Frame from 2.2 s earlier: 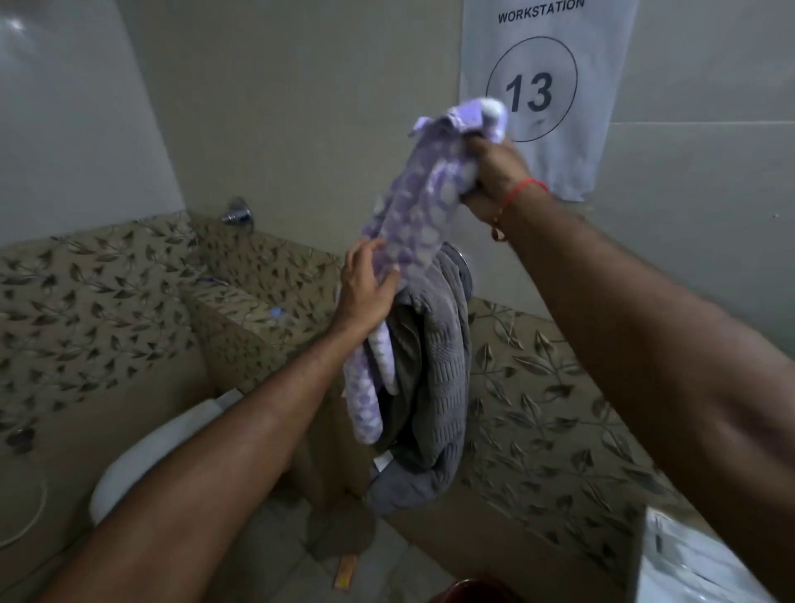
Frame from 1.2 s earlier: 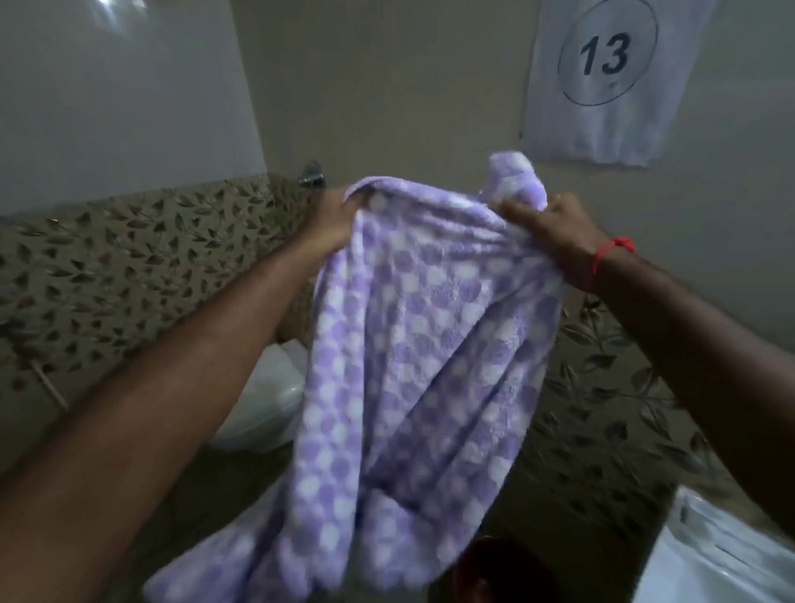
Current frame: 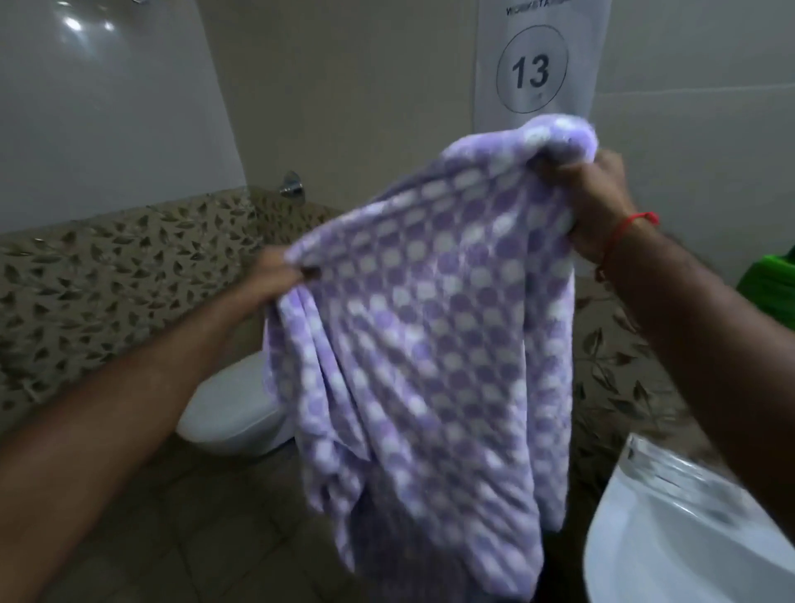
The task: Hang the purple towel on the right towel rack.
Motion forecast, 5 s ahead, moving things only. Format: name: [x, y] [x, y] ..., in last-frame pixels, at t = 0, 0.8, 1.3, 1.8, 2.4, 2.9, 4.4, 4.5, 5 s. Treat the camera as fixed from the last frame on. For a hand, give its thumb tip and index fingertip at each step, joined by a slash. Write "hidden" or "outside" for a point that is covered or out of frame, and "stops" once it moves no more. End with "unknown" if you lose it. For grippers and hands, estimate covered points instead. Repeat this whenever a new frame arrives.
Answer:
purple and white dotted towel: [435, 348] [392, 380] [362, 373] [408, 358] [418, 337] [496, 397] [432, 368] [438, 359] [384, 368]
left hand: [319, 274]/[311, 262] [258, 283]/[259, 277] [228, 257]/[245, 251] [402, 231]/[402, 239] [334, 140]/[326, 148] [473, 335]/[469, 319] [422, 222]/[452, 210] [412, 212]/[444, 204] [405, 191]/[443, 188]
right hand: [536, 151]/[539, 149] [520, 250]/[510, 250] [537, 231]/[531, 234] [386, 194]/[389, 212] [583, 270]/[574, 297] [512, 221]/[481, 246] [475, 345]/[494, 305] [507, 340]/[517, 320] [401, 319]/[434, 282]

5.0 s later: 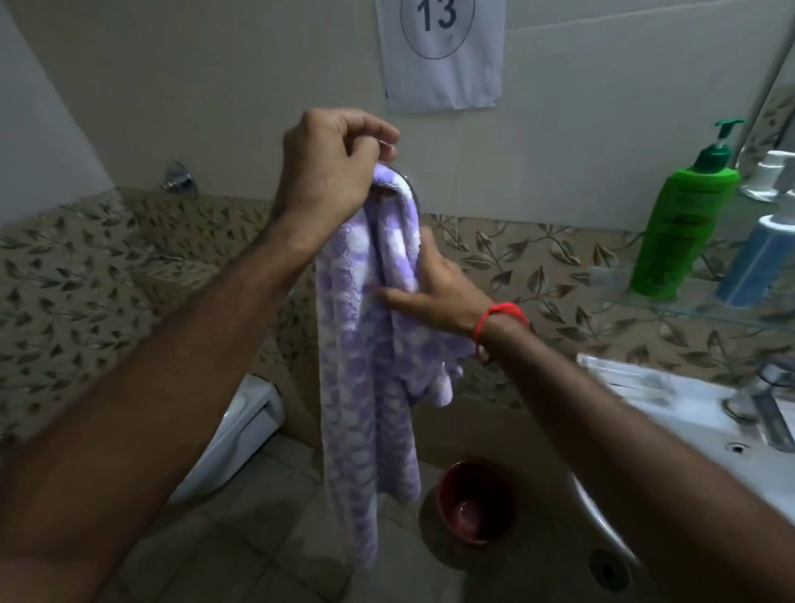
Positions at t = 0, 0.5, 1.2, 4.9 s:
purple and white dotted towel: [370, 354] [352, 378] [358, 391] hidden
left hand: [355, 148]/[396, 140] [271, 206]/[317, 200] [259, 312]/[281, 324] unknown
right hand: [374, 297]/[398, 250] [413, 322]/[408, 325] [408, 263]/[393, 253] unknown

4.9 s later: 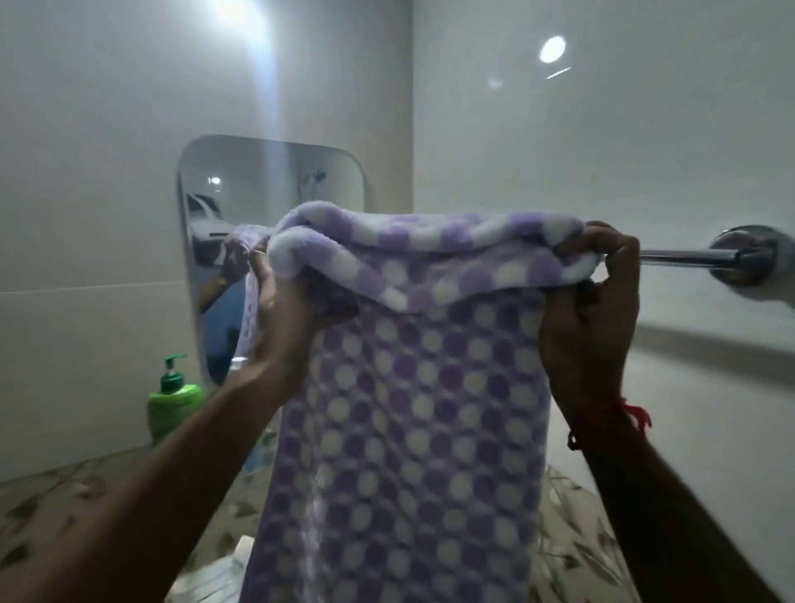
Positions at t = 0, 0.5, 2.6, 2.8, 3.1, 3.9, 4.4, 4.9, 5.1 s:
purple and white dotted towel: [416, 398] [488, 330] hidden hidden hidden [493, 364] [490, 365] [500, 351] [500, 351]
left hand: [301, 235]/[315, 233] [404, 206]/[391, 214] unknown
right hand: [567, 262]/[568, 246] [588, 230]/[592, 205] unknown

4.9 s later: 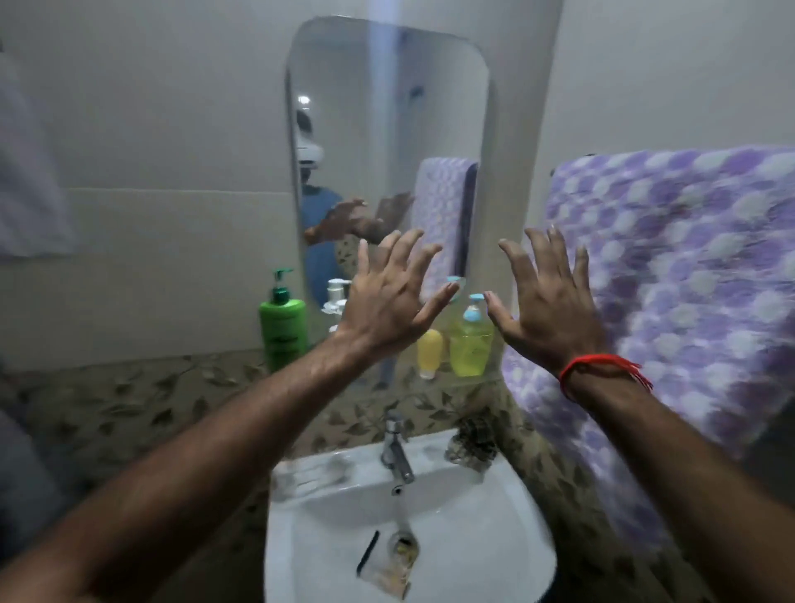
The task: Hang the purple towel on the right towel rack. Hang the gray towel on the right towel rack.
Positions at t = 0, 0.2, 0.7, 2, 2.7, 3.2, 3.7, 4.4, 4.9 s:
gray ribbed towel: [25, 485] [25, 485] outside outside outside outside outside outside outside
left hand: [450, 285]/[433, 251] [327, 322]/[308, 281] outside outside outside outside outside outside unknown
right hand: [492, 297]/[509, 245] [375, 327]/[387, 276] outside outside outside outside outside [66, 446]/[96, 425] [177, 416]/[176, 401]

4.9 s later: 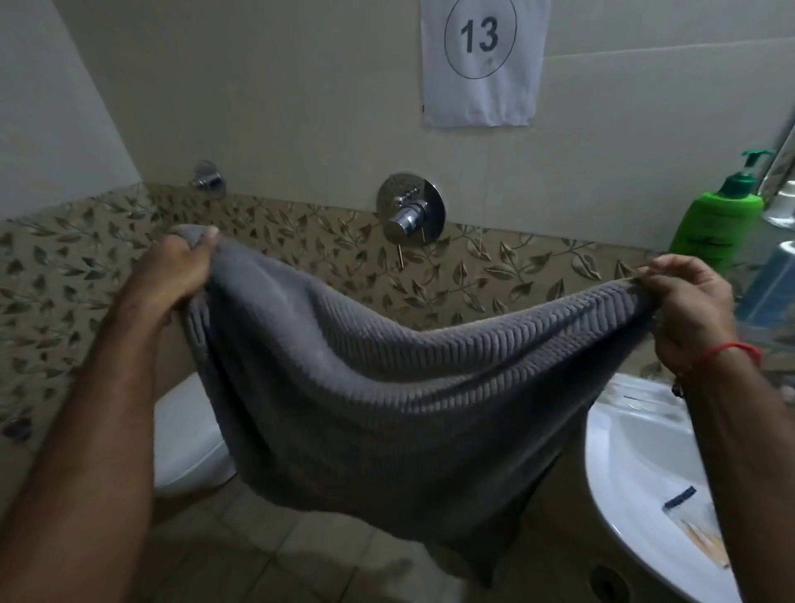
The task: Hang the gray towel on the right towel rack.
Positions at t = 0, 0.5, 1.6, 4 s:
gray ribbed towel: [410, 423] [420, 400] [434, 418] hidden
left hand: [210, 222]/[205, 256] [223, 279]/[186, 291] [459, 166]/[471, 173] outside
right hand: [633, 282]/[654, 266] [623, 264]/[635, 234] [511, 193]/[504, 194] unknown

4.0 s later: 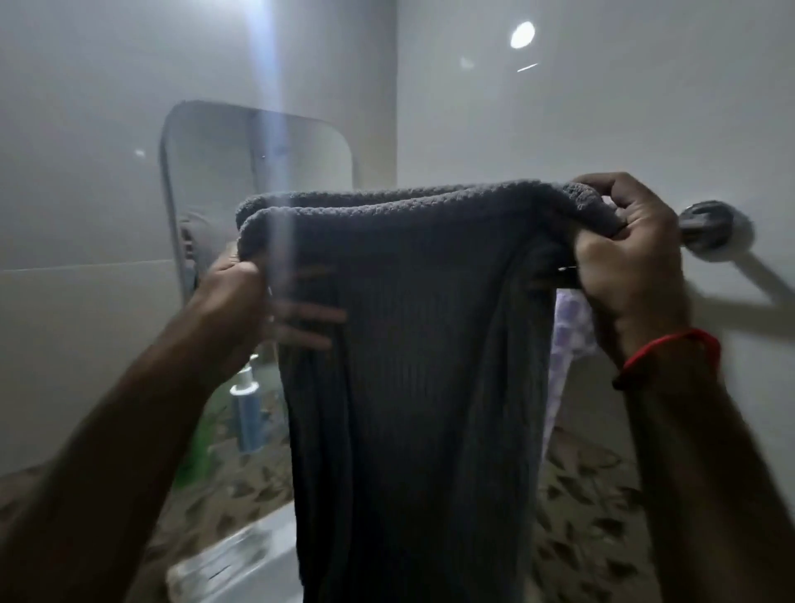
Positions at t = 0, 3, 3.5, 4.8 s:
gray ribbed towel: [422, 385] [516, 349] [515, 355] [447, 497]
left hand: [279, 234]/[304, 235] [441, 214]/[443, 210] [431, 293]/[433, 244] outside/[274, 574]
right hand: [560, 228]/[556, 196] [495, 197]/[557, 206] [461, 285]/[464, 247] [374, 557]/[372, 515]

